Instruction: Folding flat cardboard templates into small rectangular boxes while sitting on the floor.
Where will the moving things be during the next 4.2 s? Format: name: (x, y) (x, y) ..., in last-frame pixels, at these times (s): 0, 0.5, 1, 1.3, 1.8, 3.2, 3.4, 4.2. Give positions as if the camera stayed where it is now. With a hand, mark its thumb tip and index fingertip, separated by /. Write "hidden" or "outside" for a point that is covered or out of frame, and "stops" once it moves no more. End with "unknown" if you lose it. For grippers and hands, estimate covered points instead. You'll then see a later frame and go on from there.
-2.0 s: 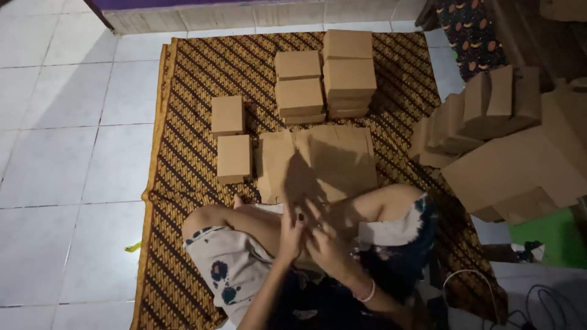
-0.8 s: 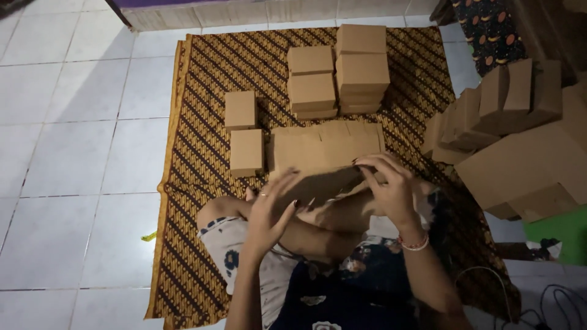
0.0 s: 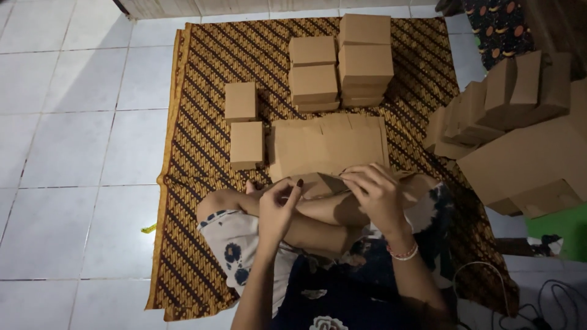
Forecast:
brown cardboard box template: (323, 183) (327, 170) (326, 165) (326, 165) (325, 164) (324, 163) (324, 162) (331, 169)
left hand: (301, 184)/(303, 193) (307, 187)/(308, 174) (327, 191)/(330, 176) (329, 191)/(332, 177) (330, 189)/(331, 176) (332, 189)/(327, 172) (334, 188)/(327, 172) (289, 178)/(300, 174)
right hand: (344, 177)/(342, 176) (356, 166)/(357, 165) (350, 173)/(356, 175) (344, 175)/(350, 176) (343, 176)/(347, 176) (342, 176)/(341, 173) (339, 174)/(336, 171) (376, 160)/(376, 163)

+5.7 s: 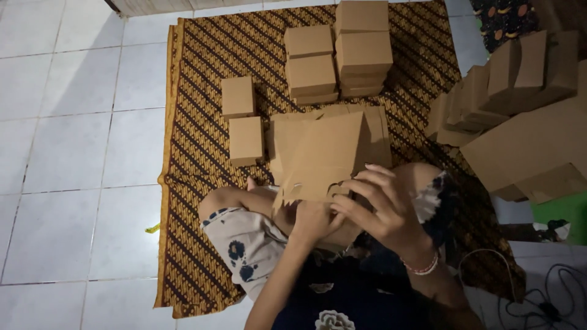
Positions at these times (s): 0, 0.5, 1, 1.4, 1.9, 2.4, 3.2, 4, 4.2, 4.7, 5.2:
brown cardboard box template: (323, 163) (321, 164) (321, 168) (325, 170) (325, 172) (325, 170) (315, 164) (310, 159) (312, 159) (308, 173) (326, 182)
left hand: (343, 211)/(331, 216) (344, 206)/(330, 211) (345, 197)/(337, 199) (350, 188)/(341, 179) (343, 184)/(343, 173) (347, 190)/(342, 176) (349, 188)/(339, 177) (335, 171)/(332, 175) (341, 174)/(339, 179) (340, 194)/(336, 197) (304, 154)/(325, 169)
right hand: (335, 204)/(336, 195) (343, 190)/(345, 195) (350, 181)/(347, 183) (356, 180)/(357, 179) (355, 177)/(356, 177) (352, 176)/(353, 176) (353, 173)/(354, 174) (351, 181)/(346, 171) (339, 182)/(339, 161) (333, 185)/(331, 177) (363, 165)/(351, 163)

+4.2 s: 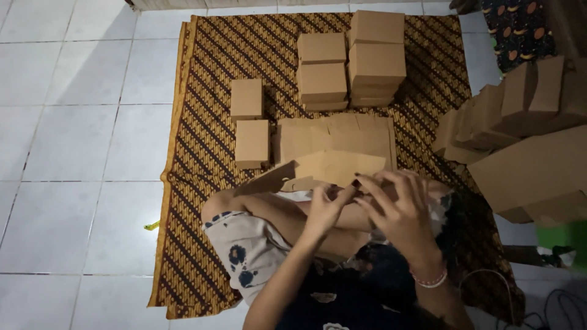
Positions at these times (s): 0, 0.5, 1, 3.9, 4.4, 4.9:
brown cardboard box template: (328, 170) (323, 184) (341, 194) (336, 181) stops
left hand: (357, 187)/(354, 191) (355, 208)/(350, 210) (320, 164)/(340, 181) (346, 191)/(339, 179) (352, 179)/(340, 181) (310, 191)/(325, 175)
right hand: (356, 196)/(358, 175) (349, 198)/(347, 190) (382, 181)/(369, 178) (362, 169)/(366, 172) (363, 170)/(367, 173) (365, 174)/(366, 176)

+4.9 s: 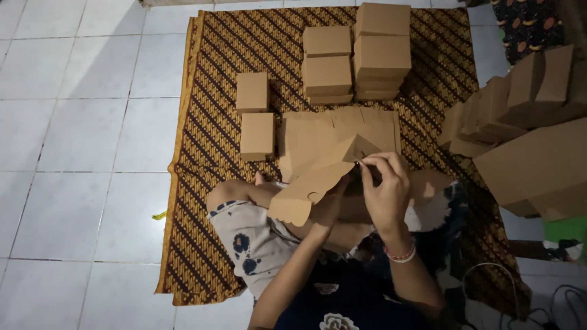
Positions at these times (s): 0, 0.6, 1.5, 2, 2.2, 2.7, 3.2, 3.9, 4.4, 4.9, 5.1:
brown cardboard box template: (335, 171) (335, 170) (337, 169) (331, 165) (331, 164) (338, 179) (339, 177) (340, 178) (348, 168) stops
left hand: (311, 184)/(325, 169) (321, 182)/(332, 170) (330, 180)/(329, 164) (341, 167)/(332, 168) (339, 178)/(338, 173) (355, 191)/(351, 175) (333, 163)/(331, 180) (329, 159)/(328, 157) (346, 165)/(346, 154) (351, 169)/(351, 155) (351, 168)/(350, 154)
right hand: (361, 163)/(362, 164) (360, 163)/(359, 163) (360, 165)/(361, 167) (353, 179)/(352, 168) (343, 184)/(342, 170) (361, 166)/(353, 168) (352, 168)/(348, 169) (362, 159)/(364, 159) (366, 155)/(370, 159) stops

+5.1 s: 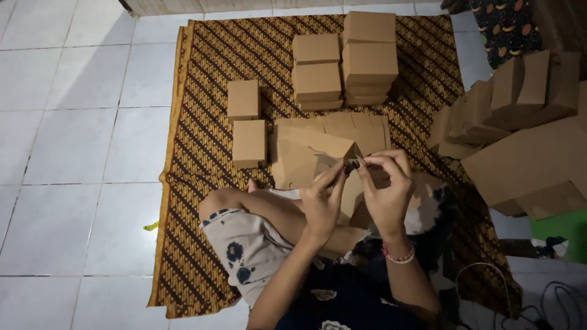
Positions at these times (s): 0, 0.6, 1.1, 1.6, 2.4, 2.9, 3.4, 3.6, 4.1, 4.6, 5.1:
brown cardboard box template: (341, 170) (338, 164) (336, 162) (334, 160) (340, 162) (347, 165) (319, 160) (321, 164) (319, 168) (318, 179) (319, 182)
left hand: (344, 171)/(343, 158) (342, 167)/(339, 154) (346, 166)/(343, 150) (352, 173)/(346, 147) (285, 155)/(295, 151) (303, 161)/(306, 156) (337, 179)/(336, 171) (342, 186)/(341, 184) (347, 184)/(341, 177) (345, 174)/(349, 182) (336, 172)/(342, 170)
right hand: (358, 160)/(361, 162) (354, 158)/(354, 158) (353, 156)/(354, 157) (353, 156)/(353, 153) (387, 150)/(383, 151) (397, 151)/(394, 150) (357, 169)/(353, 155) (329, 176)/(334, 168) (347, 173)/(342, 171) (344, 159)/(350, 159) (345, 163)/(350, 163)

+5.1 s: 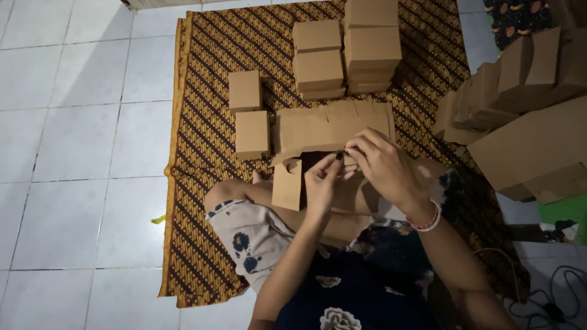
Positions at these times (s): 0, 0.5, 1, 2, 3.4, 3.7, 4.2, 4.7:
brown cardboard box template: (323, 170) (323, 170) (325, 169) (326, 171) (332, 168) (339, 169) (340, 167) (335, 170)
left hand: (340, 159)/(345, 157) (339, 159)/(345, 157) (340, 166)/(339, 155) (342, 165)/(337, 155) (338, 161)/(341, 154) (353, 172)/(358, 160) (298, 151)/(315, 156) (299, 150)/(314, 158)
right hand: (349, 149)/(353, 149) (349, 151)/(353, 150) (347, 150)/(354, 149) (349, 156)/(357, 154) (358, 145)/(363, 151) (373, 141)/(370, 137) (378, 140)/(371, 139) (381, 144)/(370, 140)

